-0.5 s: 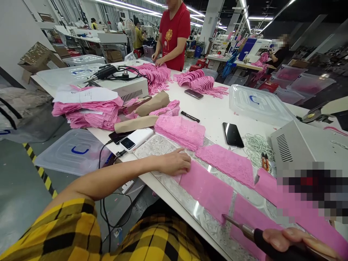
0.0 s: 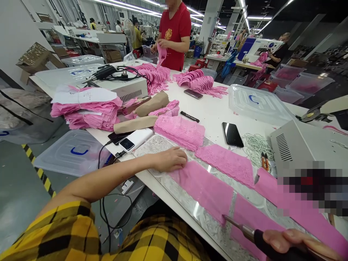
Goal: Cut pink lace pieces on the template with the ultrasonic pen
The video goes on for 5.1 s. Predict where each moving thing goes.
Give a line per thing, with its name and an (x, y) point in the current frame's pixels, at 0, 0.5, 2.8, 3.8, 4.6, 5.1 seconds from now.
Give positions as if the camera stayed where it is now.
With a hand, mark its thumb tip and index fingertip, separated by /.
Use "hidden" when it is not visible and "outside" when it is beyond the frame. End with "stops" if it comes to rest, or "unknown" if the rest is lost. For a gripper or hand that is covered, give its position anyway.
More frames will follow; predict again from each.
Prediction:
black ultrasonic cutting pen: hidden outside hidden (200, 177) (211, 171) (214, 170)
left hand: (182, 166)/(181, 170) (200, 182)/(206, 187) (160, 167)/(175, 170) (160, 167)/(173, 171) (158, 165)/(171, 170) (158, 164)/(170, 169)

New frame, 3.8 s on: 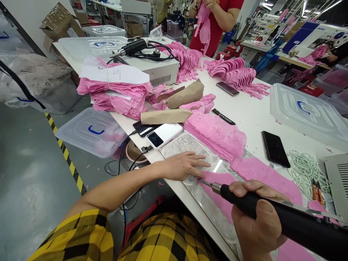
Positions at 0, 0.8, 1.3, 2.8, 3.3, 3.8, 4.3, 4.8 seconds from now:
black ultrasonic cutting pen: (283, 219) (299, 214) (308, 217) outside outside outside outside outside
left hand: (189, 171)/(203, 178) (186, 167)/(200, 176) (186, 166)/(200, 175) (221, 193)/(227, 187) (220, 191)/(227, 186) (220, 194)/(226, 186) (223, 194)/(226, 187) (221, 190)/(230, 185)
right hand: (258, 198)/(259, 196) (263, 187)/(265, 184) (258, 183)/(261, 183) (309, 187)/(310, 189) outside (319, 189)/(318, 189) (310, 187)/(313, 185) (322, 189)/(324, 189)

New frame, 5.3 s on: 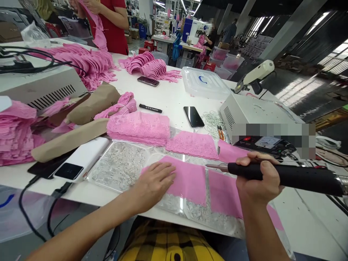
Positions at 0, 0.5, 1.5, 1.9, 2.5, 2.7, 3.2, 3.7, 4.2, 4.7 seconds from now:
black ultrasonic cutting pen: (288, 176) (299, 184) (284, 176) (302, 185) (292, 184) (291, 182) (305, 199) (293, 196) (272, 171) (261, 169)
left hand: (170, 180)/(177, 176) (205, 190)/(207, 178) (205, 191)/(207, 180) (206, 212)/(208, 198) (204, 218)/(208, 204) (203, 218)/(207, 205) (204, 224)/(209, 211) (207, 229)/(209, 214) (163, 184)/(169, 173) (167, 183)/(171, 170)
right hand: (260, 164)/(260, 161) (269, 168)/(266, 165) (253, 161)/(251, 163) (266, 168)/(264, 167) (260, 173)/(257, 171) (258, 171)/(255, 172) (270, 187)/(265, 182) (264, 186)/(260, 182) (239, 159)/(238, 158) (231, 157)/(231, 158)

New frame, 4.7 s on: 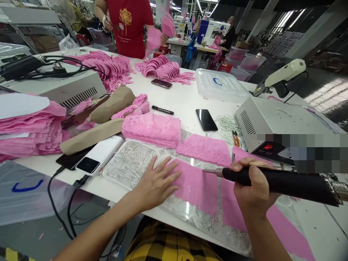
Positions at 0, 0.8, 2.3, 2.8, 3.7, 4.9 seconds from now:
black ultrasonic cutting pen: (288, 183) (256, 169) (228, 158) (222, 161) (211, 163) (193, 167)
left hand: (176, 186)/(181, 173) (177, 186)/(180, 171) (156, 201)/(161, 186) (154, 201)/(157, 185) (153, 209)/(156, 190) (151, 213)/(154, 193)
right hand: (249, 167)/(249, 167) (226, 158)/(226, 158) (202, 148)/(205, 150) (199, 153)/(200, 152) (190, 157)/(194, 158) (174, 161)/(179, 160)

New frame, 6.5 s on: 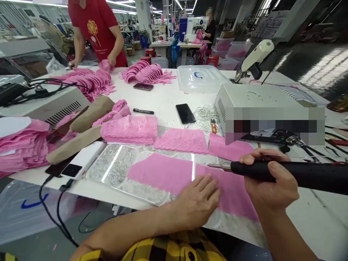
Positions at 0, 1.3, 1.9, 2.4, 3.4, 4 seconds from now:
black ultrasonic cutting pen: hidden (251, 169) outside outside outside outside
left hand: (219, 203)/(220, 190) (230, 216)/(226, 194) (231, 216)/(230, 194) (258, 223)/(255, 199) (254, 221)/(255, 200) (253, 221)/(256, 201)

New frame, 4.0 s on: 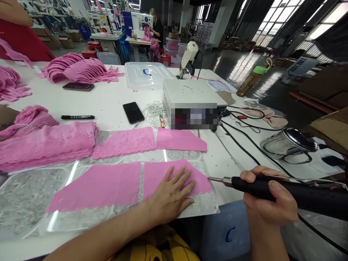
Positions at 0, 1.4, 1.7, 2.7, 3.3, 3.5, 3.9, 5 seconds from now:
black ultrasonic cutting pen: (294, 194) (298, 201) (293, 197) (270, 181) (259, 172) (259, 172) (239, 168) (217, 163)
left hand: (194, 201)/(195, 182) (193, 202)/(196, 184) (193, 203)/(195, 184) (196, 205)/(196, 185) (196, 206)/(196, 185) (196, 206)/(196, 185) (184, 217)/(181, 193) (144, 211)/(147, 193)
right hand: (271, 185)/(265, 177) (272, 189)/(268, 183) (270, 187)/(266, 181) (246, 172)/(244, 167) (232, 164)/(230, 160) (232, 166)/(231, 162) (223, 162)/(222, 157) (198, 158)/(199, 154)

